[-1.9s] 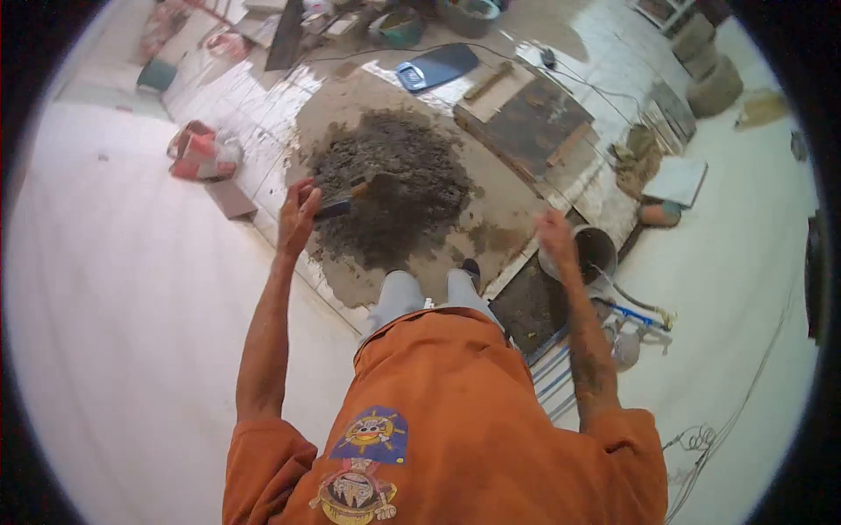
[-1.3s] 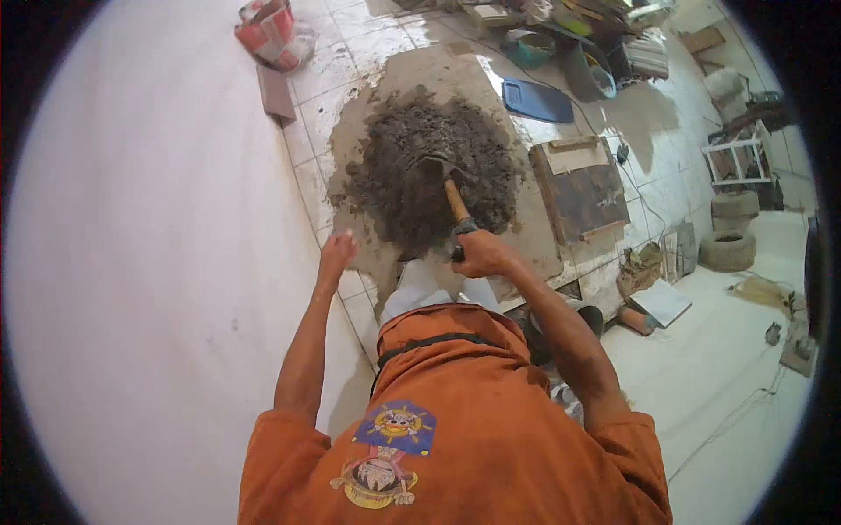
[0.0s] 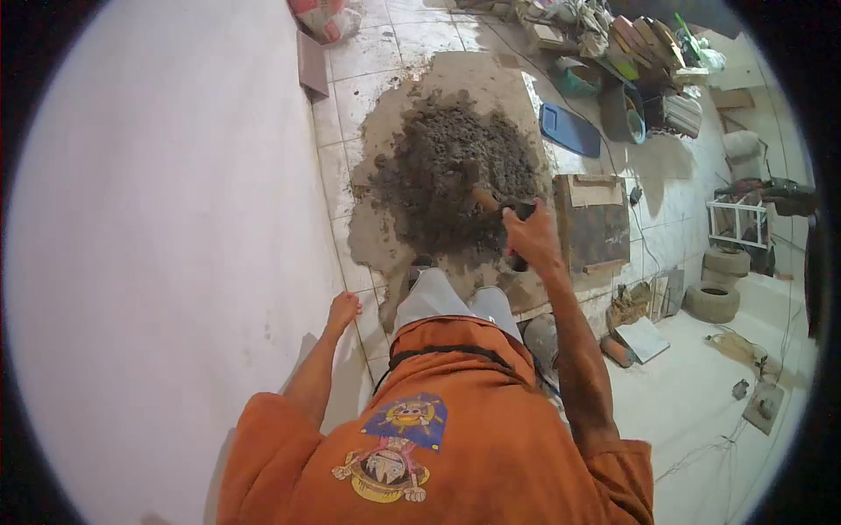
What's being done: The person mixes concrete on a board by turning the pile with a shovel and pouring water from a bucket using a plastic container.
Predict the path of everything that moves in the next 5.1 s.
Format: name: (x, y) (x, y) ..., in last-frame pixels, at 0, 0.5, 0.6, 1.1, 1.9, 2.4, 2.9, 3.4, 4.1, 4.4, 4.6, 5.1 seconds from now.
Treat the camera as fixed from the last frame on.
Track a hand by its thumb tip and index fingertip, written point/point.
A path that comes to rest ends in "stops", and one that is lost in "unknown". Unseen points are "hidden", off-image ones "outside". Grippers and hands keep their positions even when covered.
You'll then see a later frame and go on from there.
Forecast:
shovel with wooden shaft and black D-handle: (485, 199) (525, 131) (503, 127) (462, 154) (501, 224) (514, 238) (619, 245) (540, 223) (630, 190) (561, 213) (593, 205) (650, 172)
left hand: (357, 296)/(357, 299) (357, 309)/(359, 313) (357, 317)/(361, 320) (354, 323)/(358, 325) (359, 297)/(360, 299) (368, 315)/(369, 319) (358, 295)/(357, 297) (361, 307)/(360, 310) (360, 315)/(361, 317) (374, 330)/(374, 325) (383, 325)/(383, 326) (380, 360)/(382, 362)
right hand: (504, 213)/(519, 214) (661, 63)/(662, 88) (613, 68)/(621, 86) (508, 128)/(525, 138) (539, 222)/(551, 217) (533, 260)/(546, 248) (745, 277)/(739, 276) (558, 229)/(565, 233) (733, 193)/(733, 193) (586, 235)/(590, 228) (624, 201)/(633, 192) (697, 175)/(697, 154)

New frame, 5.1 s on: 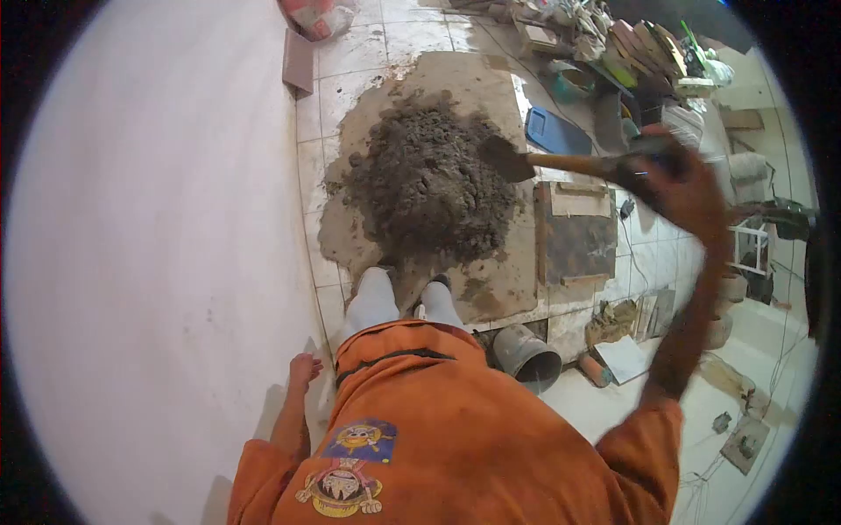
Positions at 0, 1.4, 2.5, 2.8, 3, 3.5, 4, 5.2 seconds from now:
shovel with wooden shaft and black D-handle: (568, 163) (574, 271) (500, 281) (529, 326) (482, 297) (424, 295) (419, 256) (395, 141)
left hand: (310, 353)/(314, 356) (302, 347)/(304, 347) (319, 339)/(321, 338) (313, 340)/(316, 340) (316, 344)/(318, 345) (300, 330)/(304, 332) (300, 324)/(303, 324) (314, 385)/(310, 378)
right hand: (638, 164)/(642, 137) (640, 333)/(648, 297) (513, 296)/(526, 286) (642, 367)/(636, 345) (552, 329)/(561, 309) (492, 338)/(526, 285) (450, 290)/(455, 266) (427, 166)/(427, 143)

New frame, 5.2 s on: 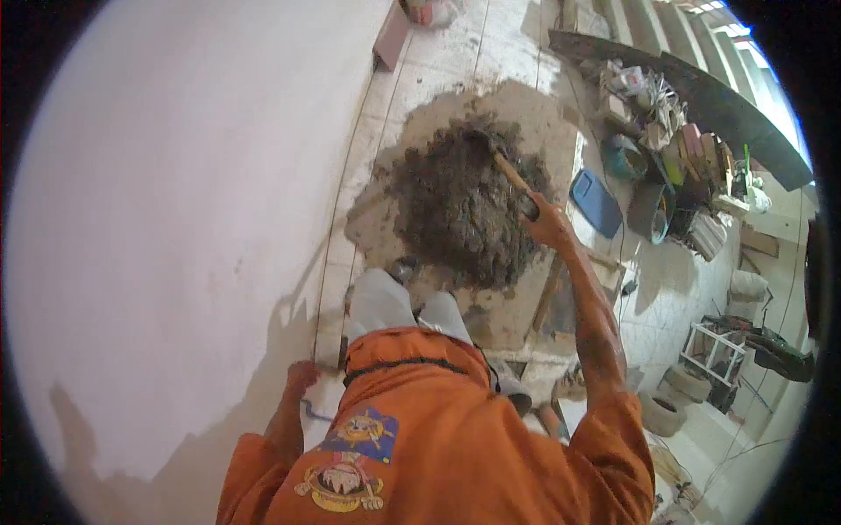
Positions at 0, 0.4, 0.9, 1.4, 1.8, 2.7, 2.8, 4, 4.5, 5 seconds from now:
shovel with wooden shaft and black D-handle: (509, 173) (549, 166) (515, 192) (449, 208) (432, 234) (446, 265) (462, 287) (549, 339) (549, 318) (570, 265)
left hand: (316, 365)/(312, 357) (317, 329)/(321, 332) (308, 345)/(310, 346) (313, 348)/(314, 346) (317, 343)/(317, 344) (307, 317)/(311, 323) (307, 314)/(311, 319) (317, 295)/(319, 297) (325, 291)/(328, 291) (329, 301)/(331, 303)
right hand: (528, 210)/(534, 189) (599, 201)/(585, 168) (578, 231)/(580, 199) (492, 265)/(484, 230) (465, 274)/(459, 238) (488, 349)/(485, 304) (513, 394)/(513, 343) (595, 411)/(610, 385) (604, 352)/(610, 350) (628, 281)/(628, 286)

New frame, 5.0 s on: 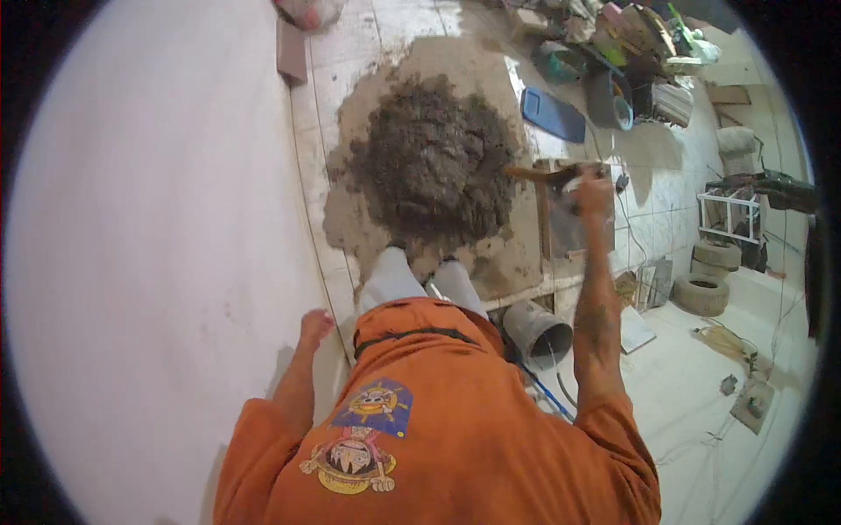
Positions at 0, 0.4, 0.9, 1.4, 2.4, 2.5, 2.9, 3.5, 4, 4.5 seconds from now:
shovel with wooden shaft and black D-handle: (528, 175) (526, 171) (478, 177) (457, 194) (481, 199) (485, 193) (456, 218) (546, 152) (439, 140) (455, 188)
left hand: (325, 309)/(328, 310) (326, 293)/(328, 294) (335, 266)/(337, 269) (327, 279)/(330, 282) (309, 292)/(313, 294) (310, 292)/(313, 295) (324, 258)/(328, 260) (315, 277)/(319, 279) (310, 320)/(313, 322) (306, 259)/(310, 260)
right hand: (594, 164)/(599, 170) (551, 178)/(566, 166) (488, 203)/(504, 186) (466, 239)/(480, 215) (510, 240)/(520, 205) (504, 232)/(514, 197) (451, 265)/(465, 237) (693, 121)/(696, 152) (443, 156)/(461, 140) (460, 273)/(465, 235)

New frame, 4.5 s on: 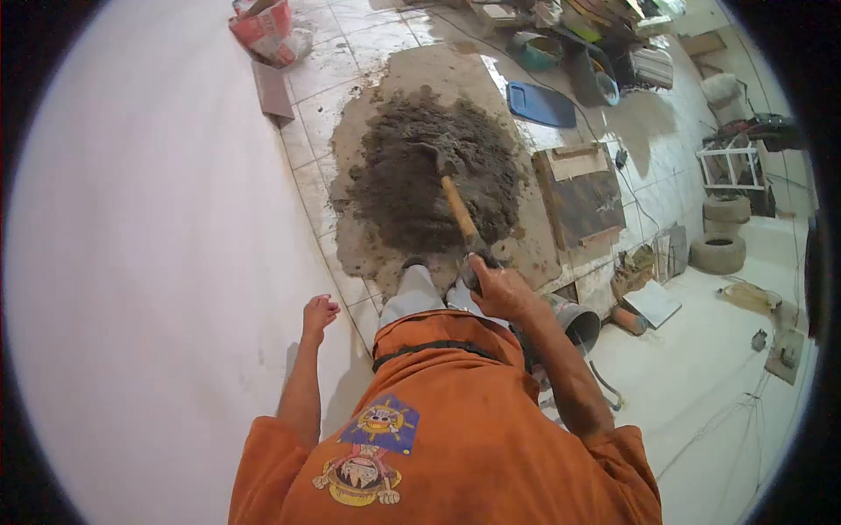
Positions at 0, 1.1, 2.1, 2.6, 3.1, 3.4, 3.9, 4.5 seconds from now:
shovel with wooden shaft and black D-handle: (459, 211) (454, 210) (532, 215) (510, 204) (503, 197) (496, 184) (481, 168) (489, 170)
left hand: (328, 298)/(331, 298) (359, 273)/(361, 271) (497, 195)/(484, 176) (530, 195)/(507, 179) (576, 179)/(556, 163) (587, 174)/(566, 157) (614, 170)/(584, 152) (605, 161)/(578, 149)
right hand: (477, 293)/(477, 255) (465, 295)/(461, 275) (581, 280)/(592, 267) (576, 335)/(572, 336) (557, 321)/(555, 323) (552, 321)/(550, 323) (548, 331)/(547, 334) (550, 335)/(550, 339)

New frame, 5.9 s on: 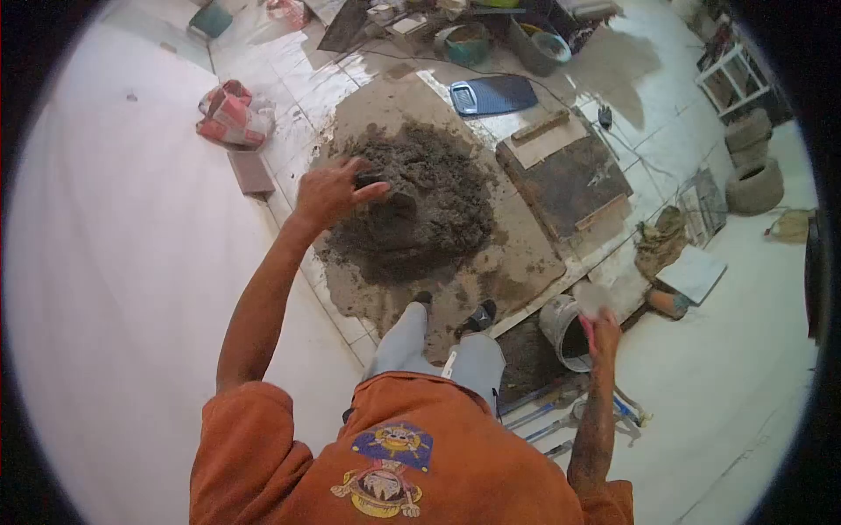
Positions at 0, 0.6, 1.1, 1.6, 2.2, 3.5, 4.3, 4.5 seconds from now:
shovel with wooden shaft and black D-handle: (377, 197) (294, 202) (273, 187) (291, 175) (281, 169) (275, 189) (284, 200) (285, 204)
clear plastic container: (594, 302) (242, 80) (229, 92) (232, 91) (263, 83) (221, 127) (232, 139) (244, 139)
left hand: (382, 186)/(359, 169) (325, 163)/(323, 141) (285, 137)/(294, 120) (293, 104)/(298, 97) (269, 97)/(274, 99) (258, 131)/(260, 124) (270, 146)/(271, 139) (272, 146)/(274, 142)
right hand: (590, 318)/(596, 310) (257, 93)/(266, 74) (239, 88)/(237, 79) (241, 81)/(240, 66) (249, 59)/(246, 49) (213, 105)/(216, 96) (223, 118)/(227, 107) (240, 106)/(237, 109)

